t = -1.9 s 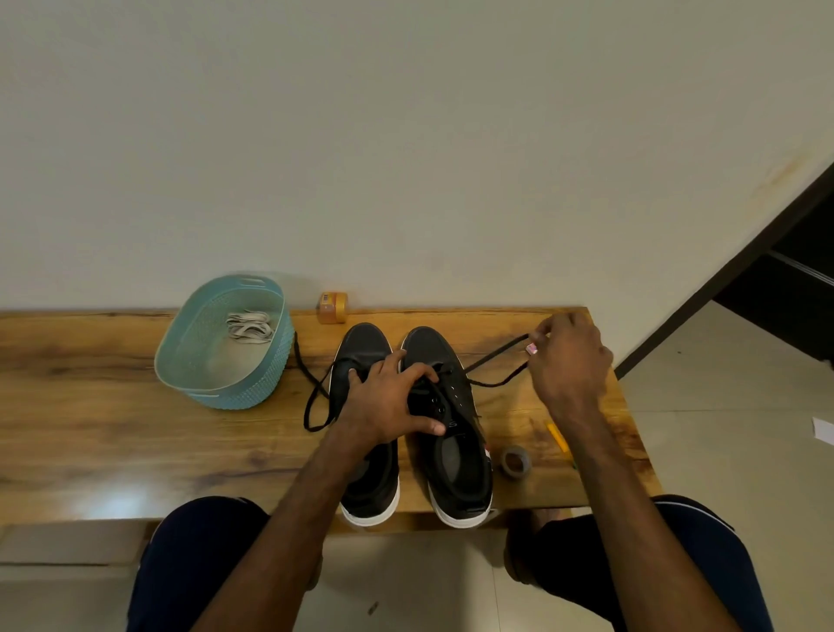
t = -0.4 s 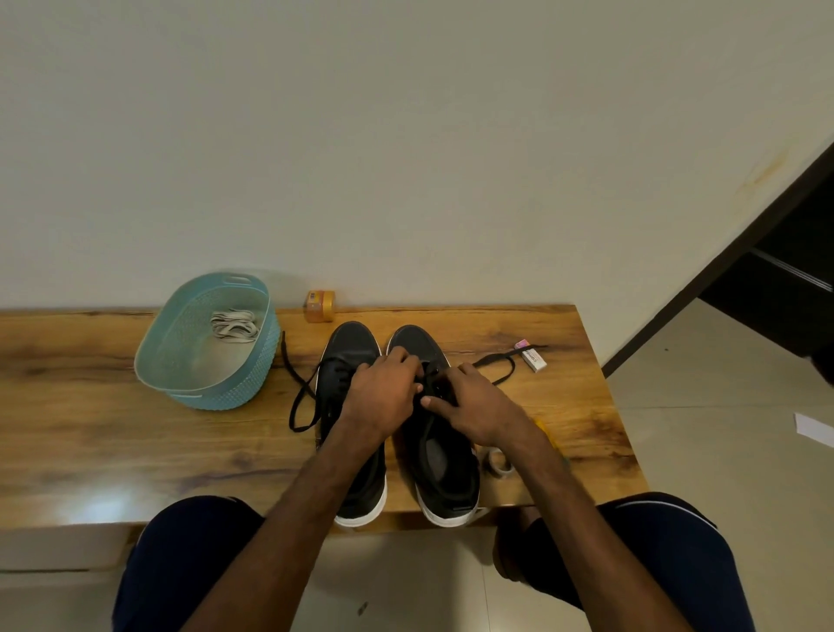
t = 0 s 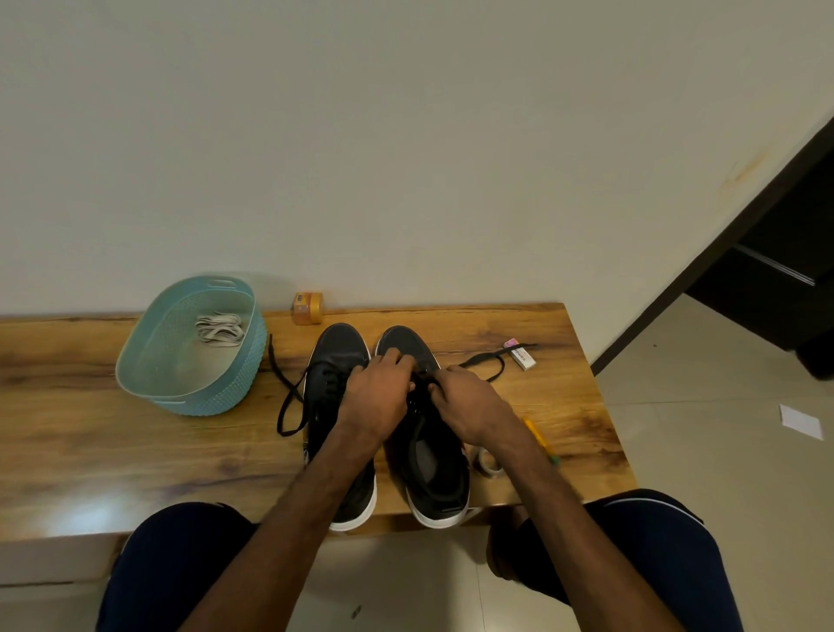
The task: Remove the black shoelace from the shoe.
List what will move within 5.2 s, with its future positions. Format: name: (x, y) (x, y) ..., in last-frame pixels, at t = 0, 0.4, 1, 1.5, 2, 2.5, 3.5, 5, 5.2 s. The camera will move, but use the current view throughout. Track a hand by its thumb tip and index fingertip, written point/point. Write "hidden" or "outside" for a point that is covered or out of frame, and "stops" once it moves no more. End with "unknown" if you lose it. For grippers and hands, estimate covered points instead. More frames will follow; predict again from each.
black shoelace: (420, 378) (410, 377) (408, 374) (413, 375) (426, 377) (386, 377) (311, 343) (409, 371) (407, 368)
left hand: (413, 380)/(411, 361) (384, 376)/(378, 353) (383, 360)/(386, 363) (390, 353)/(389, 352) (413, 371)/(415, 355) (300, 326)/(296, 326) (231, 330)/(230, 333) (401, 427)/(399, 358) (404, 424)/(399, 357)
right hand: (431, 383)/(430, 387) (428, 387)/(429, 392) (427, 387)/(433, 399) (427, 386)/(434, 402) (429, 387)/(435, 403) (437, 383)/(445, 398) (441, 381)/(456, 399) (422, 360)/(422, 345) (412, 374)/(406, 360)

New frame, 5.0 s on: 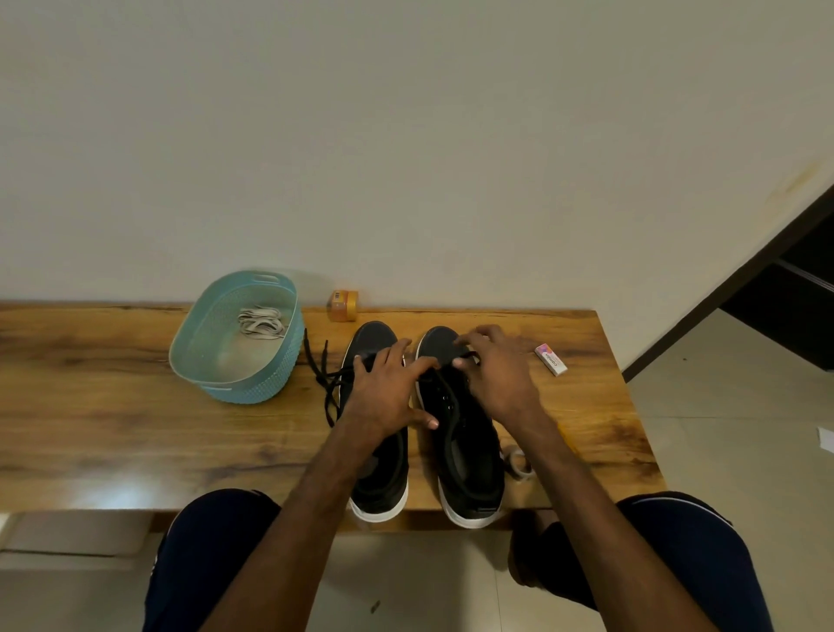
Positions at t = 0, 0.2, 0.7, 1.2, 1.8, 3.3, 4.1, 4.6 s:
black shoelace: (443, 370) (441, 367) (443, 375) (444, 375) (488, 366) (501, 377) (516, 369) (489, 372)
left hand: (435, 425)/(434, 357) (437, 422)/(433, 356) (442, 423)/(434, 357) (441, 423)/(432, 357) (441, 423)/(434, 366) (448, 385)/(437, 360) (463, 378)/(456, 371) (432, 362)/(426, 340)
right hand: (456, 360)/(457, 345) (446, 373)/(440, 360) (452, 377)/(447, 372) (455, 374)/(446, 362) (514, 341)/(510, 322) (504, 335)/(515, 324) (480, 392)/(477, 399) (470, 400)/(470, 393)

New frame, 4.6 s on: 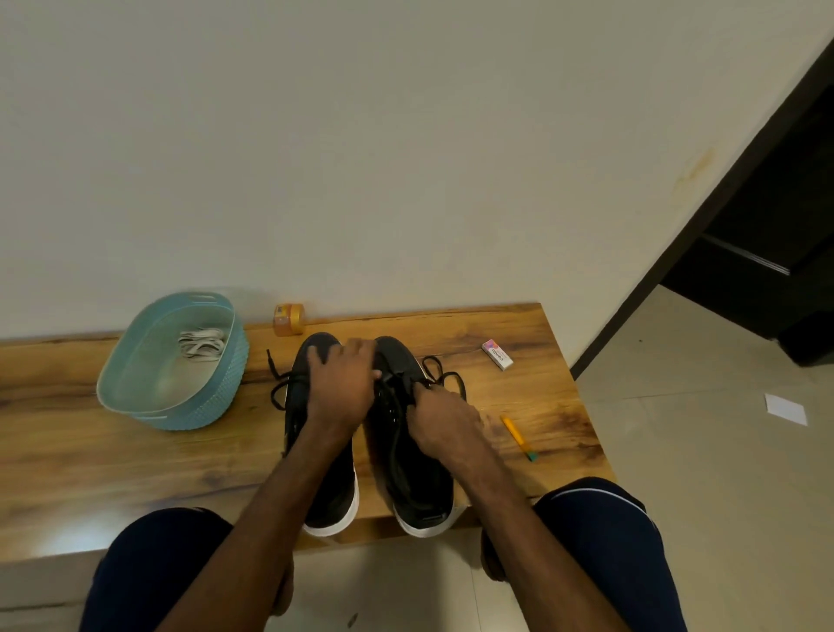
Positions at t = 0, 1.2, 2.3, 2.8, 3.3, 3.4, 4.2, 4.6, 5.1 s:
black shoelace: (433, 373) (425, 368) (419, 375) (335, 334) (400, 374) (403, 377) (373, 377) (360, 380) (373, 372)
left hand: (375, 369)/(368, 347) (392, 380)/(403, 350) (395, 380)/(395, 366) (277, 310)/(260, 322) (393, 373)/(390, 364) (393, 369)/(387, 364) (378, 425)/(363, 384) (376, 424)/(352, 382) (382, 422)/(364, 373)
right hand: (412, 403)/(414, 396) (411, 408)/(419, 391) (412, 400)/(420, 389) (420, 404)/(424, 401) (418, 400)/(423, 403) (419, 400)/(424, 404) (387, 386)/(371, 372) (365, 389)/(363, 381) (401, 370)/(398, 350)

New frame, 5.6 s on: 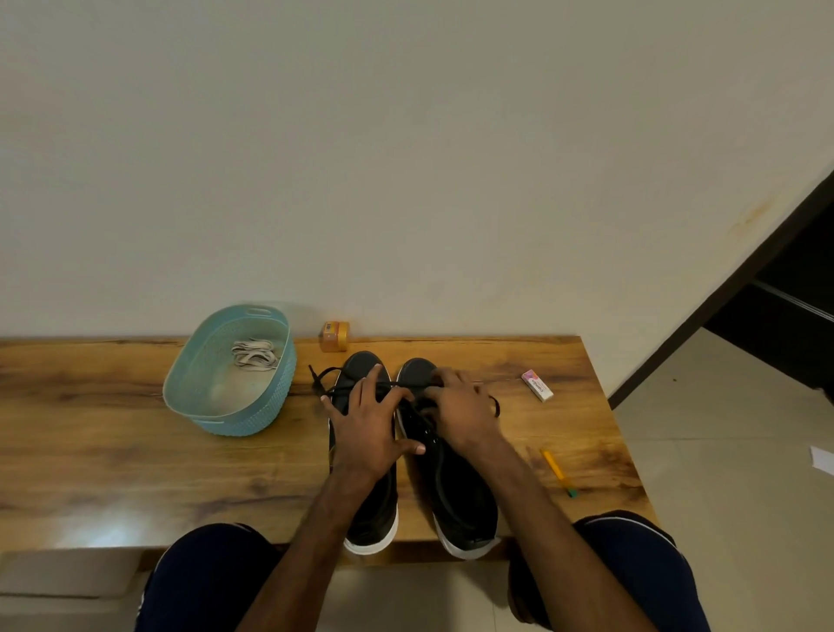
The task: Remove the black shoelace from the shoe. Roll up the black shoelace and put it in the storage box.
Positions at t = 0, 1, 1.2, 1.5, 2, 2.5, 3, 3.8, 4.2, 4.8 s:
black shoelace: (417, 391) (438, 386) (473, 369) (510, 395) (468, 398) (509, 396) (426, 377) (423, 348) (507, 322) (581, 6)
left hand: (425, 446)/(408, 395) (425, 448)/(407, 398) (423, 448)/(406, 398) (424, 446)/(405, 393) (424, 445)/(407, 393) (444, 429)/(417, 412) (406, 372)/(401, 346) (435, 257)/(433, 277) outside/(493, 44) unknown
right hand: (423, 408)/(419, 395) (462, 378)/(462, 368) (528, 348)/(532, 343) (425, 398)/(422, 383) (484, 342)/(488, 349) (453, 392)/(458, 399) (445, 367)/(446, 360) (476, 248)/(432, 287) outside/(455, 147) unknown

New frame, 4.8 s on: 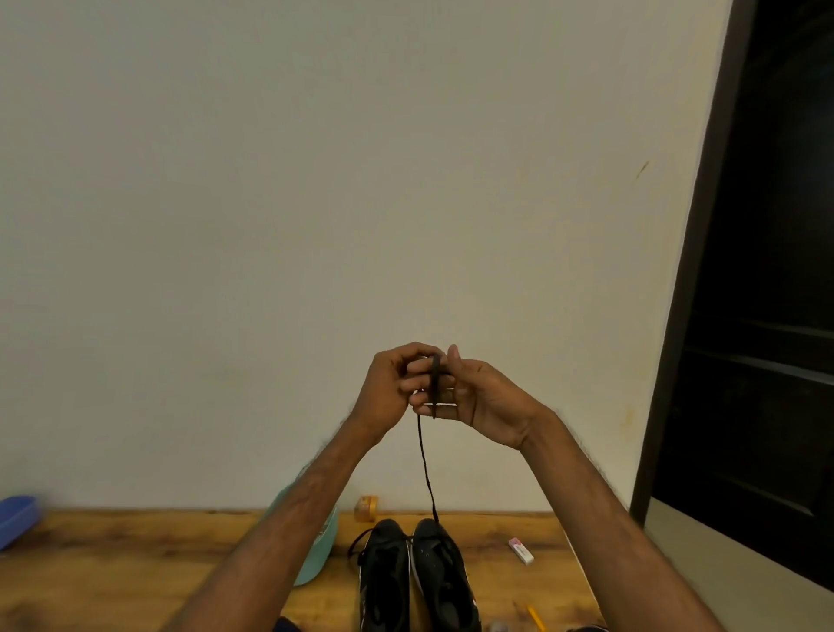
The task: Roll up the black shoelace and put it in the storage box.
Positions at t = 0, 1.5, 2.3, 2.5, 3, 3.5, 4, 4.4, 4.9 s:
black shoelace: (434, 388) (446, 413) (450, 416) (444, 430) (463, 454) (434, 472) (447, 419) (427, 459) (451, 407)
left hand: (420, 364)/(444, 361) (421, 414)/(423, 426) (441, 437)/(432, 472) (431, 448)/(423, 476) (416, 452)/(403, 477) (419, 406)/(417, 425) (430, 452)/(426, 472) (430, 415)/(425, 430) (435, 448)/(433, 461)
right hand: (443, 348)/(406, 371) (447, 409)/(425, 409) (437, 395)/(416, 410) (432, 420)/(418, 439) (460, 424)/(442, 439) (426, 437)/(410, 485) (469, 379)/(408, 408) (443, 400)/(387, 483) (473, 369)/(411, 405)

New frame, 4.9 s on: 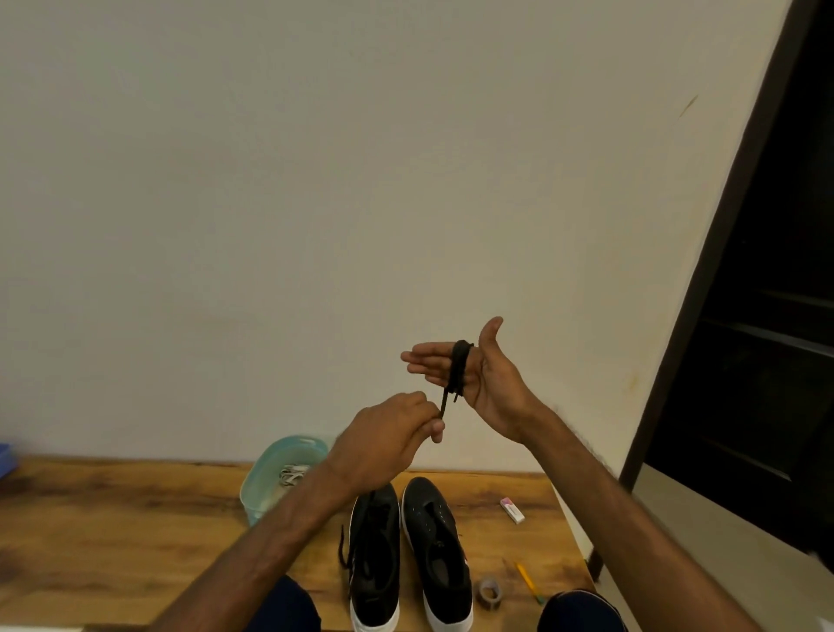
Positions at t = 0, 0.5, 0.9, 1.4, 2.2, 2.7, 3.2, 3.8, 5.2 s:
black shoelace: (457, 369) (440, 418) (454, 401) (446, 396) (449, 442) (448, 466) (455, 467) (453, 463) (444, 547)
left hand: (438, 414)/(435, 427) (426, 379)/(427, 392) (440, 422)/(436, 438) (422, 409)/(431, 421) (425, 408)/(432, 435) (438, 427)/(428, 446) (438, 454)/(443, 481) (428, 438)/(449, 469) (426, 516)/(444, 551)
right hand: (486, 328)/(412, 365) (471, 348)/(393, 433) (466, 350)/(411, 407) (483, 331)/(395, 395) (483, 360)/(394, 441) (460, 406)/(404, 477) (450, 412)/(409, 482) (436, 412)/(436, 464) (433, 519)/(414, 539)

